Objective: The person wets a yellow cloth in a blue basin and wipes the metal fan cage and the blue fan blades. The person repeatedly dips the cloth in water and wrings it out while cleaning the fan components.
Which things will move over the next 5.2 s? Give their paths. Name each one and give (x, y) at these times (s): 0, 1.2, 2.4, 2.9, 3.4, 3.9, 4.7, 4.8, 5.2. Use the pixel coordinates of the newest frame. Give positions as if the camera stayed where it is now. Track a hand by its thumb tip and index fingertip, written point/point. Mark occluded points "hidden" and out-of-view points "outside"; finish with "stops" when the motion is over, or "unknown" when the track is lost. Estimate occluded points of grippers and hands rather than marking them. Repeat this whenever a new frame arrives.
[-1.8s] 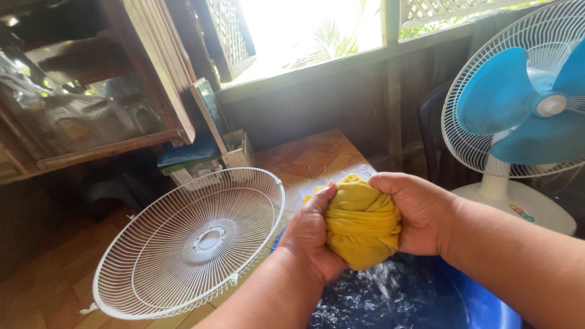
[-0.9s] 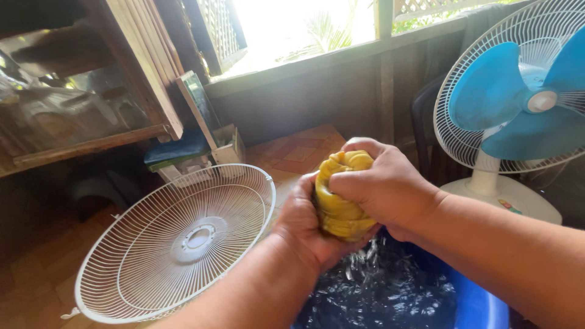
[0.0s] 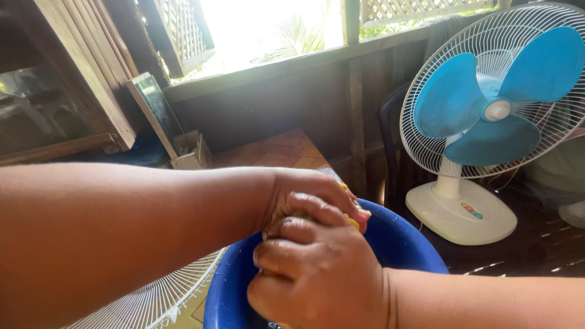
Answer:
yellow cloth: (351, 222) (320, 254) (338, 178) (422, 174) (573, 113) outside outside outside outside
left hand: (368, 206)/(365, 226) (295, 212)/(345, 257) (263, 153)/(300, 144) (357, 73)/(426, 69) (493, 20)/(552, 13) (535, 41)/(573, 46) outside outside outside
right hand: (237, 242)/(251, 238) (277, 306)/(266, 292) (397, 135)/(356, 132) (497, 121)/(478, 133) outside/(539, 92) outside outside outside outside

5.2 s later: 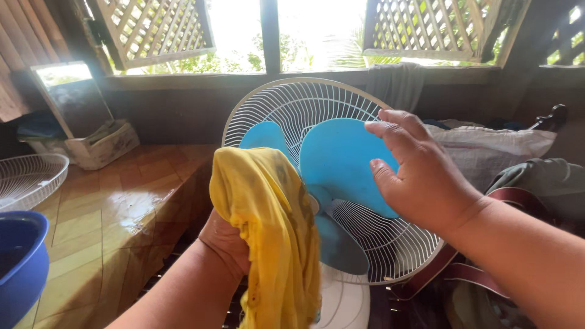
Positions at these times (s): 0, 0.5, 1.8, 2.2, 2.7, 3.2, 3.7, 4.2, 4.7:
yellow cloth: (270, 228) (347, 196) (317, 202) (313, 241) (308, 254) (241, 269) (206, 296) (195, 253) (230, 218)
blue fan blades: (324, 192) (265, 192) (293, 202) (306, 202) (301, 205) (291, 224) (291, 224) (288, 224) (297, 223)
left hand: (249, 167)/(276, 167) (382, 206)/(358, 157) (346, 215)/(334, 192) (313, 213)/(301, 196) (299, 227)/(289, 208) (197, 246)/(237, 227) (160, 233)/(181, 229) (216, 242)/(203, 208) (250, 244)/(263, 216)
right hand: (375, 163)/(372, 129) (358, 169)/(342, 153) (366, 178)/(343, 161) (370, 179)/(350, 167) (367, 179)/(350, 162) (364, 186)/(343, 143) (296, 259)/(275, 239) (230, 251)/(252, 189) (246, 244)/(250, 198)

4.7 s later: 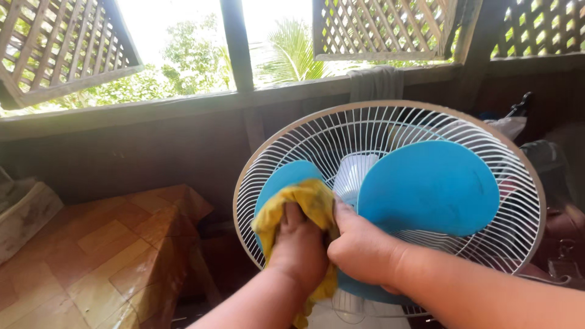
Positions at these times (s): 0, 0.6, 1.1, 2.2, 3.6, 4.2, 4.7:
yellow cloth: (297, 215) (278, 219) (300, 230) (349, 189) (356, 239) (325, 255) (327, 243)
blue fan blades: (375, 219) (374, 215) (382, 217) (391, 219) (382, 217) (372, 224) (369, 222)
left hand: (324, 244)/(332, 212) (298, 226)/(284, 205) (311, 239)/(304, 219) (372, 203)/(373, 186) (371, 260)/(368, 252) (332, 268)/(328, 261) (331, 282)/(335, 254)
right hand: (336, 246)/(323, 193) (331, 249)/(337, 193) (337, 223)/(356, 192) (408, 147)/(398, 147) (396, 148)/(387, 146) (405, 146)/(393, 144) (400, 148)/(391, 150)

